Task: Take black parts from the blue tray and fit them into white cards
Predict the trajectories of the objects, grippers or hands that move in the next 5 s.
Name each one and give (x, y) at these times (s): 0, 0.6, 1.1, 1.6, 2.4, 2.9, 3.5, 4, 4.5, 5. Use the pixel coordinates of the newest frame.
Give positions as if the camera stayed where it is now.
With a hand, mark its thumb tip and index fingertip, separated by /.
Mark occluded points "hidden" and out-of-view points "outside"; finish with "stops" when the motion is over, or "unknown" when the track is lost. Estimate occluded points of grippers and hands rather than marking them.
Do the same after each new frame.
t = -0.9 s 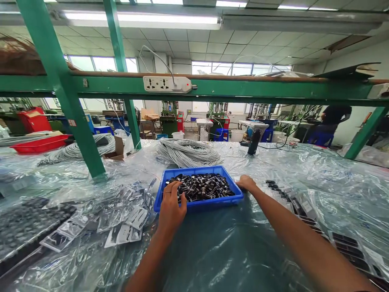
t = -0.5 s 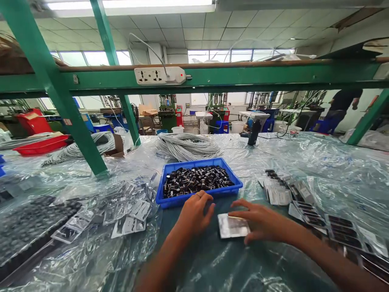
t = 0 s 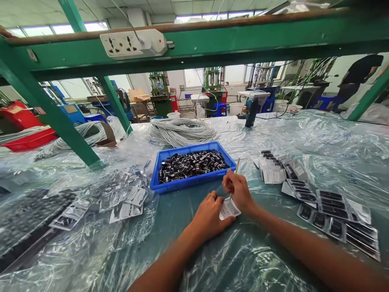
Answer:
thin wooden stick: (235, 178) (228, 181) (243, 180) (230, 186) (234, 186) (229, 187) (243, 197) stops
white card blister pack: (228, 209) (227, 211) (227, 210) (224, 211) (224, 209) (222, 210) (211, 178) (173, 169) (178, 172) (170, 167)
left hand: (233, 220)/(225, 203) (233, 221)/(226, 207) (232, 226)/(220, 205) (230, 222)/(223, 207) (230, 223)/(223, 207) (230, 218)/(224, 208) (208, 185)/(205, 175) (171, 170)/(173, 164) (177, 172)/(176, 168) (164, 167)/(165, 168)
right hand: (227, 170)/(226, 186) (220, 175)/(228, 195) (234, 167)/(240, 188) (221, 178)/(228, 197) (225, 176)/(228, 195) (217, 181)/(225, 201) (228, 175)/(224, 169) (174, 176)/(170, 166) (183, 172)/(179, 168) (176, 173)/(169, 164)

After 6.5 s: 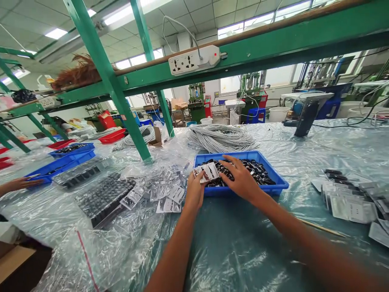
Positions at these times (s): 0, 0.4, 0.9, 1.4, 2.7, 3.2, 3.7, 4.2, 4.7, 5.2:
thin wooden stick: (316, 225) (316, 225) (316, 225) (316, 225) (329, 221) (316, 199) (305, 204) (295, 200) (290, 202) (285, 204)
white card blister pack: hidden hidden hidden hidden (304, 215) (272, 226) (269, 226) (268, 224) (269, 224) (266, 222)
left hand: (205, 170)/(203, 169) (213, 175)/(208, 170) (207, 175)/(205, 170) (203, 174)/(203, 168) (232, 185)/(232, 182) (273, 239)/(273, 218) (270, 236)/(267, 223) (274, 237)/(263, 219) (278, 240)/(260, 218) (271, 234)/(260, 222)
right hand: (222, 171)/(217, 161) (213, 181)/(209, 171) (212, 181)/(215, 178) (220, 179)/(222, 185) (302, 220)/(292, 195) (282, 179)/(291, 203) (270, 197)/(289, 215) (269, 185)/(279, 206) (267, 191)/(282, 209) (263, 191)/(273, 211)

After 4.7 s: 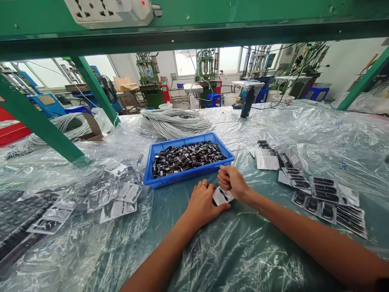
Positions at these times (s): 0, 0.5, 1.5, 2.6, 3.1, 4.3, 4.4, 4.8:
thin wooden stick: (229, 175) (224, 178) (222, 193) (222, 193) (222, 193) (222, 193) (222, 193) (234, 191)
white card blister pack: (222, 195) (220, 195) (169, 161) (155, 167) (152, 169) (144, 170) (147, 171) (126, 171)
left hand: (228, 206)/(216, 193) (224, 204)/(216, 196) (169, 164)/(169, 160) (158, 162)/(158, 164) (158, 164)/(157, 164) (154, 166)/(154, 163) (155, 167)/(154, 163) (130, 167)/(123, 162)
right hand: (218, 169)/(229, 181) (215, 170)/(223, 185) (171, 167)/(167, 159) (164, 170)/(156, 161) (159, 171)/(156, 162) (157, 171)/(152, 163) (157, 170)/(154, 163) (180, 147)/(182, 138)

